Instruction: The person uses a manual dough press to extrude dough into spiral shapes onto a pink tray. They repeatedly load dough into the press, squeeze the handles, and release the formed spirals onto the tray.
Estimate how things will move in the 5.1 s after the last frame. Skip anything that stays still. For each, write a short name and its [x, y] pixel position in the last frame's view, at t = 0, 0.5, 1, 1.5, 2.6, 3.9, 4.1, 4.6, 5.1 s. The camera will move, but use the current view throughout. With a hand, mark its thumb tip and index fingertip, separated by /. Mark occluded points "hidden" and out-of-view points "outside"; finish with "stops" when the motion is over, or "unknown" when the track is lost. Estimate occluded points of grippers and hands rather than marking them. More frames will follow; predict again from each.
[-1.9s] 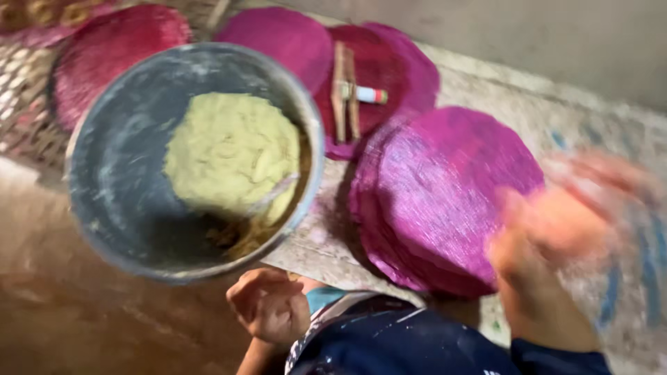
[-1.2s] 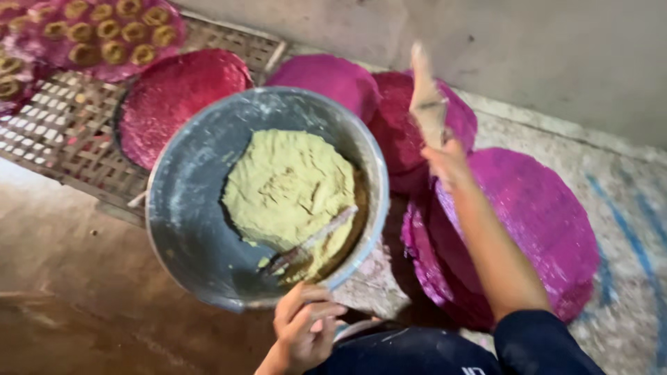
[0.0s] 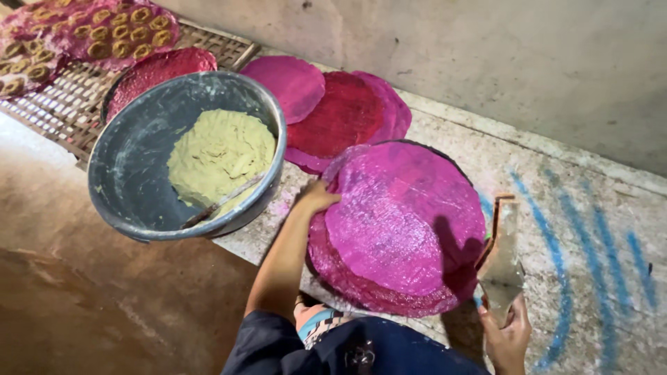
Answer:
wooden dough press: [500, 262] [505, 261] [588, 306] [496, 224] [51, 216] [70, 201] [70, 200] [66, 189] [115, 177]
stack of pink round mats: [398, 224] [398, 235] [424, 179] [398, 213] [289, 202] stops
flat wooden spatula: [223, 202] [223, 202] [223, 202] [223, 202] [223, 202] [231, 203] [231, 220] [221, 229] [185, 163]
left hand: [344, 199]/[330, 184] [352, 201]/[331, 172] [377, 129]/[374, 101] [354, 228]/[341, 180] [93, 240]/[121, 228] [122, 202]/[104, 184] [123, 200]/[102, 183] [111, 188]/[91, 171] [166, 196]/[155, 167]
right hand: [483, 309]/[499, 287] [483, 305]/[500, 285] [534, 331]/[558, 321] [483, 279]/[480, 268] [248, 172]/[230, 162] [247, 201]/[241, 195] [242, 221]/[233, 213] [236, 221]/[239, 224] [174, 172]/[174, 169]

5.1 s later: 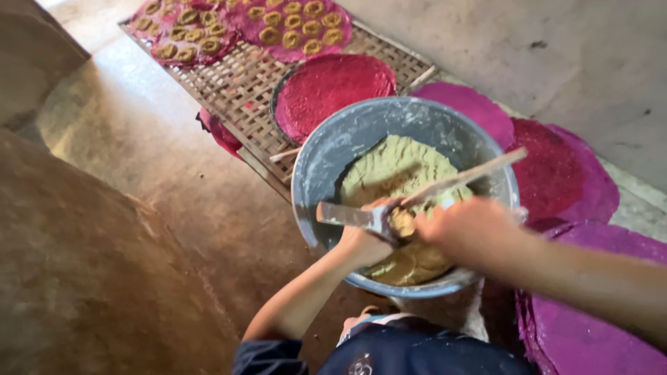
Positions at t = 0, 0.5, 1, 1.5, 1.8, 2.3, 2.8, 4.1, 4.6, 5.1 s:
wooden dough press: [396, 217] [375, 214] [370, 207] [359, 183] [359, 177] [383, 198] [367, 203] outside outside outside
flat wooden spatula: [459, 217] [466, 205] [454, 200] [407, 192] [430, 210] [441, 211] [462, 197] [426, 237] stops
left hand: [410, 237]/[408, 202] [393, 230]/[388, 193] [383, 225]/[383, 186] [372, 193]/[358, 161] [367, 191]/[365, 163] [376, 198]/[375, 162] [379, 213]/[381, 176] outside/[628, 373] outside outside
right hand: [445, 223]/[437, 215] [489, 222]/[466, 210] [453, 215]/[447, 208] [426, 219]/[412, 191] [434, 222]/[419, 199] [441, 213]/[437, 211] [478, 210]/[474, 205] outside outside outside

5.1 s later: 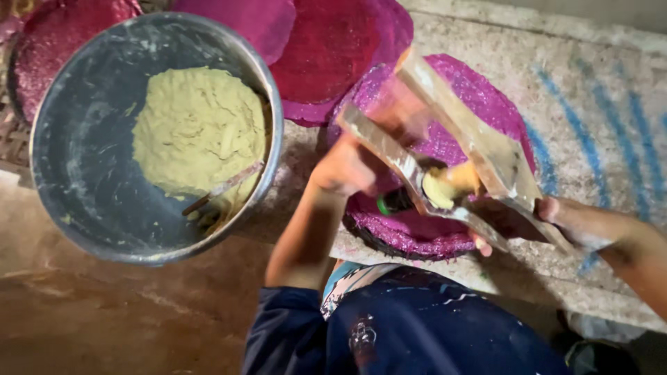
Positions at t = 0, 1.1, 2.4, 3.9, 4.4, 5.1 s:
wooden dough press: [464, 167] [412, 175] [435, 149] [397, 151] [409, 143] [405, 126]
left hand: [386, 196]/[430, 106] [317, 113]/[336, 113] [380, 182]/[380, 145] [307, 97]/[328, 100] [312, 89]/[332, 93] [316, 78]/[362, 70]
right hand: [520, 223]/[481, 234] [469, 202]/[465, 234] [484, 176]/[471, 198] [435, 159]/[443, 195] [446, 154]/[455, 182] [452, 144]/[452, 169]

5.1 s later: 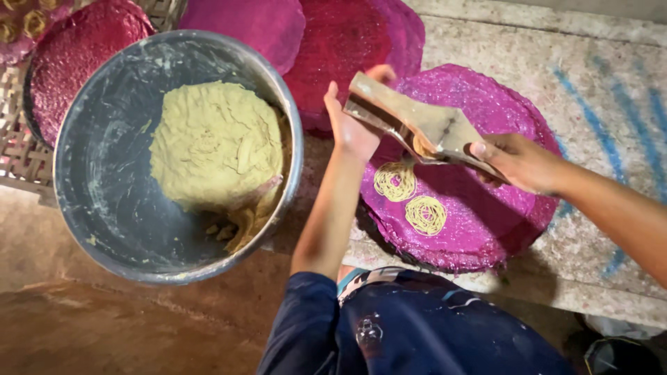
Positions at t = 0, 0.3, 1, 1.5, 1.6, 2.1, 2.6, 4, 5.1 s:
wooden dough press: [425, 130] [429, 127] [560, 155] [577, 168] [581, 174] [575, 171] [403, 193] [590, 185] [452, 156]
stack of pink round mats: [459, 167] [459, 167] [461, 174] [482, 175] [479, 180] [461, 150] [508, 154] stops
dark woven basket tray: [450, 179] [450, 179] [456, 183] [475, 182] [471, 185] [449, 157] hidden hidden hidden
left hand: [334, 87]/[380, 76] [364, 126]/[386, 134] [371, 203]/[369, 184] [389, 196]/[396, 186] [386, 200]/[392, 187] [372, 198]/[360, 178] [413, 196]/[416, 171] [367, 159]/[343, 139] [371, 88]/[394, 102]
right hand: [474, 146]/[474, 171] [471, 146]/[468, 167] [605, 205]/[537, 185] [618, 227]/[551, 197] [622, 231]/[548, 203] [614, 235]/[535, 208] [473, 251]/[503, 200] [599, 260]/[559, 223] [492, 174]/[496, 210]

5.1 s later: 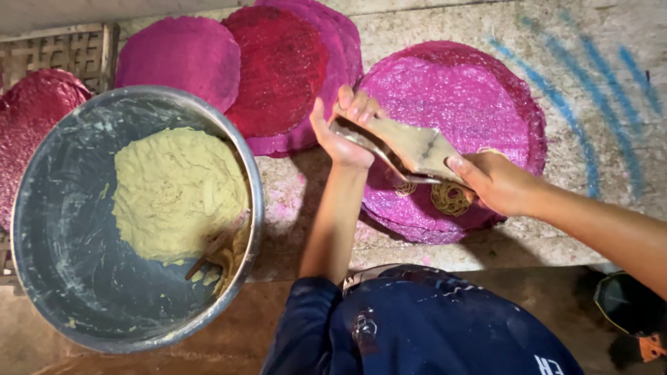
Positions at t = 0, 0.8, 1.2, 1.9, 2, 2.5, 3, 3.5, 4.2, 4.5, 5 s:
wooden dough press: [412, 149] [423, 129] [430, 123] [379, 116] [377, 123] [389, 113] [399, 106] [410, 70] [478, 276] [449, 323] [242, 242]
left hand: [318, 101]/[344, 110] [335, 88]/[369, 87] [387, 149]/[389, 131] [276, 80]/[312, 93] [279, 87]/[312, 98] [287, 84]/[318, 94] [305, 70]/[331, 80] [359, 99]/[353, 93] [431, 275]/[425, 250] [436, 322]/[427, 297] [228, 276]/[256, 244]
right hand: [454, 158]/[466, 191] [469, 138]/[477, 161] [467, 137]/[463, 144] [420, 114]/[428, 137] [414, 117]/[425, 144] [427, 109]/[441, 137] [439, 100]/[455, 127] [454, 81]/[461, 114] [574, 299]/[534, 225] [547, 319]/[536, 295] [298, 144]/[305, 153]

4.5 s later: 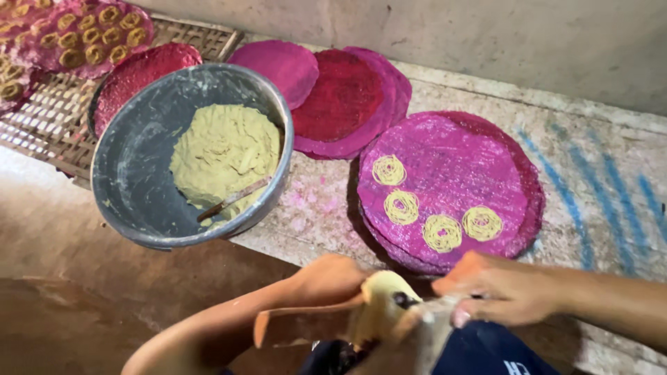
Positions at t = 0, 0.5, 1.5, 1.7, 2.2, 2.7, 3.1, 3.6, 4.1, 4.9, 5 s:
wooden dough press: [386, 312] [263, 180] [165, 173] [166, 171] [176, 175] [176, 168] [137, 162] [144, 161] [147, 160] [174, 182] [152, 180]
flat wooden spatula: [233, 199] [233, 199] [233, 199] [233, 199] [233, 199] [233, 199] [233, 199] [251, 210] [261, 242] [205, 165] [200, 161]
yellow dough spiral: [388, 170] [388, 170] [308, 149] [188, 160] [163, 167] hidden hidden hidden hidden hidden hidden
left hand: [376, 312]/[380, 296] [240, 208]/[271, 199] [183, 184]/[142, 138] [182, 182]/[155, 140] [191, 173]/[176, 146] [201, 182]/[171, 150] [155, 168]/[155, 161] [162, 172]/[167, 171] [166, 167]/[162, 159] [187, 190]/[167, 157] [164, 184]/[139, 156]
right hand: [460, 323]/[466, 317] [330, 120]/[332, 127] [304, 155]/[302, 145] [212, 173]/[204, 162] [168, 172]/[162, 165] [181, 165]/[145, 157] [230, 214]/[217, 199] [261, 207]/[254, 201] [275, 240]/[264, 238] [180, 181]/[175, 175] [195, 162]/[188, 162]

